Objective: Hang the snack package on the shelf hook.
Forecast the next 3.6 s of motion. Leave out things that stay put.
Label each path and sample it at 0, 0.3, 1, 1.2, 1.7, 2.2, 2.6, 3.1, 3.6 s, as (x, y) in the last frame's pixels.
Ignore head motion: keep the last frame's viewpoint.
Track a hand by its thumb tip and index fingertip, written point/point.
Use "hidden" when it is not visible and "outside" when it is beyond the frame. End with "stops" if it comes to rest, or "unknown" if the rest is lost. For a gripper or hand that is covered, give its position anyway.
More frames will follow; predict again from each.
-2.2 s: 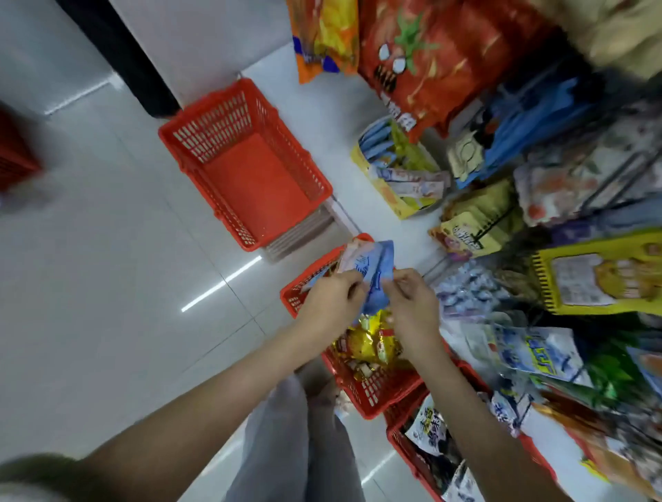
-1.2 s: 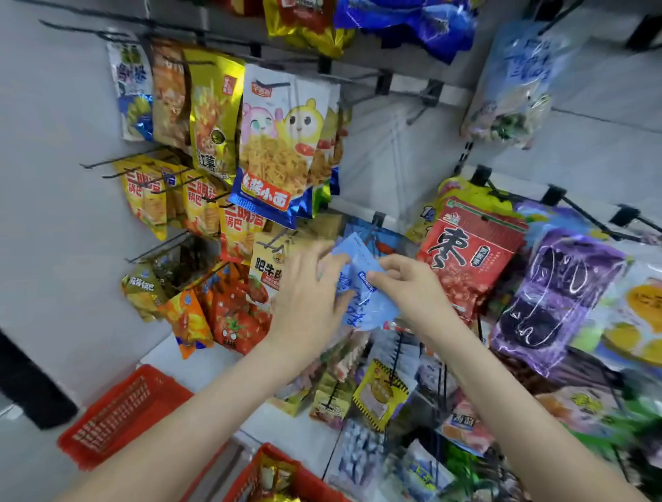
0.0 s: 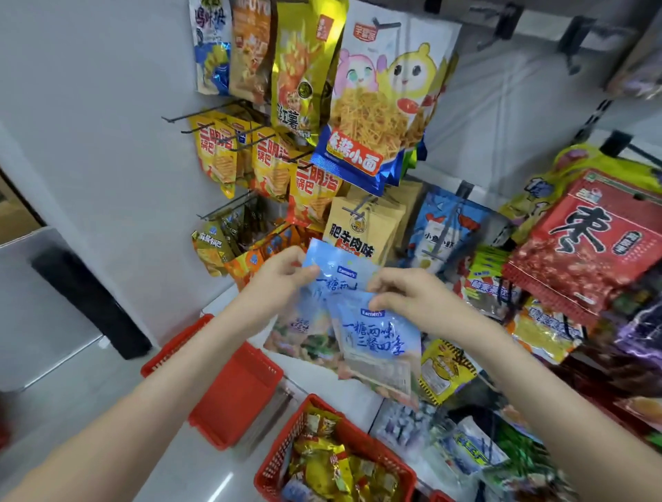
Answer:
light blue candy pouch: (376, 345) (398, 307) (528, 212) (453, 212) (436, 227) (490, 202) (653, 134) outside outside
light blue candy pouch: (316, 305) (354, 306) (413, 189) (416, 224) hidden hidden hidden hidden hidden
left hand: (317, 265)/(305, 276) (377, 250)/(375, 261) (398, 141)/(385, 163) (434, 158)/(423, 178) (435, 168)/(438, 165) (491, 120)/(488, 140) outside outside outside
right hand: (366, 301)/(371, 300) (410, 246)/(405, 221) (542, 156)/(541, 149) (505, 155)/(496, 152) (457, 160)/(460, 155) (531, 122)/(525, 146) outside outside outside

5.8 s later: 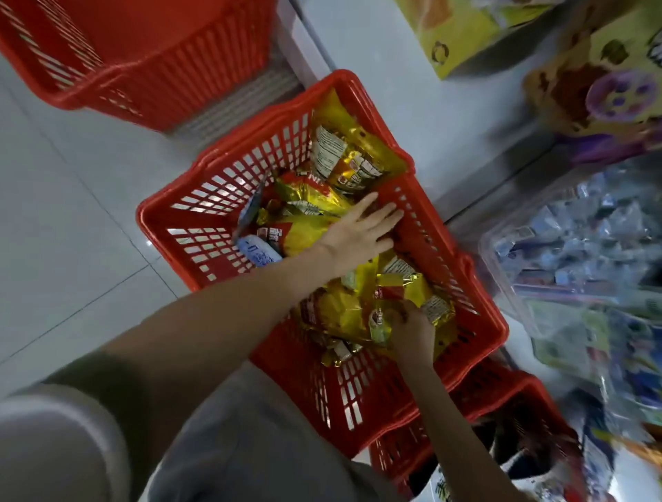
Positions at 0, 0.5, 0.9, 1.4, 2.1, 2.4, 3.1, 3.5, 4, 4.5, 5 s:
gold fries snack bags: (346, 300) (466, 360) hidden hidden hidden hidden hidden hidden hidden hidden hidden
left hand: (361, 241)/(392, 230) (363, 300)/(377, 294) unknown
right hand: (392, 311)/(387, 308) (610, 396)/(552, 321) unknown

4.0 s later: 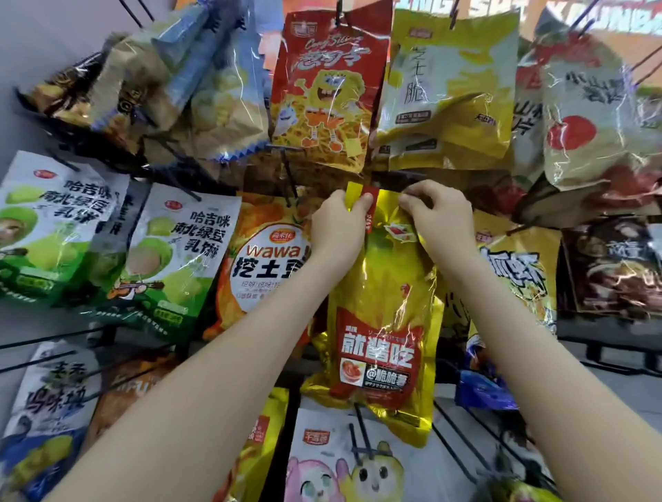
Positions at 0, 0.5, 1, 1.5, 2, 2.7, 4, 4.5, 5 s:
gold fries snack bags: (383, 311) (377, 310) (390, 325) (374, 312) (402, 335) stops
left hand: (366, 188)/(365, 207) (364, 195)/(360, 212) (371, 249)/(365, 222) (363, 276)/(360, 259) outside unknown
right hand: (403, 190)/(397, 189) (396, 192)/(389, 194) (402, 235)/(404, 214) (372, 278)/(383, 241) outside unknown

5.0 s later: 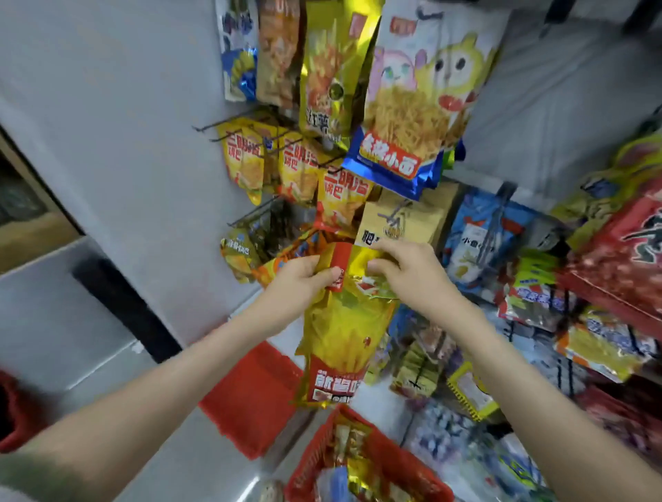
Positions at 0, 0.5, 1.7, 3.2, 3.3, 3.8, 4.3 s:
gold fries snack bags: (343, 323) (306, 208) outside outside outside outside outside
left hand: (337, 273)/(347, 274) (305, 107)/(312, 138) outside outside outside outside outside
right hand: (366, 259)/(359, 253) (379, 150)/(365, 141) outside outside outside outside outside

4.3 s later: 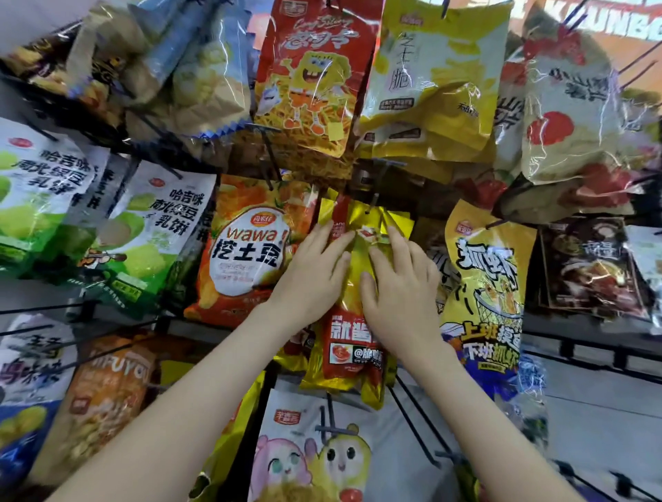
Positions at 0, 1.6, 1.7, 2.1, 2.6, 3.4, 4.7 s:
gold fries snack bags: (357, 300) hidden hidden hidden hidden hidden (411, 341)

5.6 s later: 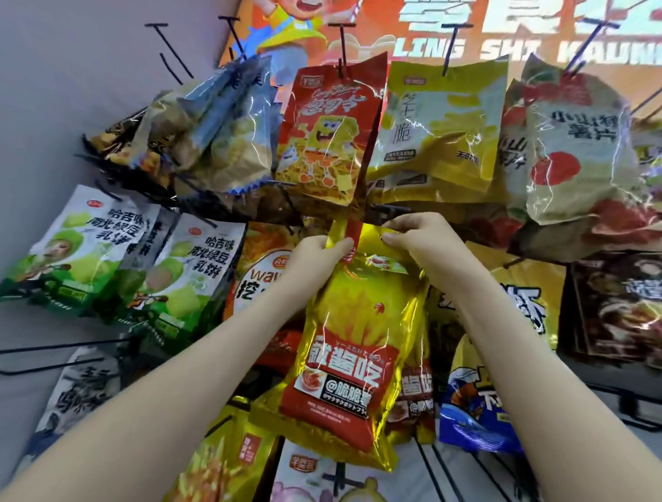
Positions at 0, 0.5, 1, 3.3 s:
gold fries snack bags: (355, 342) (357, 338) (376, 351) hidden
left hand: (353, 236)/(347, 261) (342, 226)/(339, 253) (367, 286)/(366, 247) unknown
right hand: (376, 233)/(373, 231) (387, 233)/(379, 228) (373, 276)/(384, 249) unknown

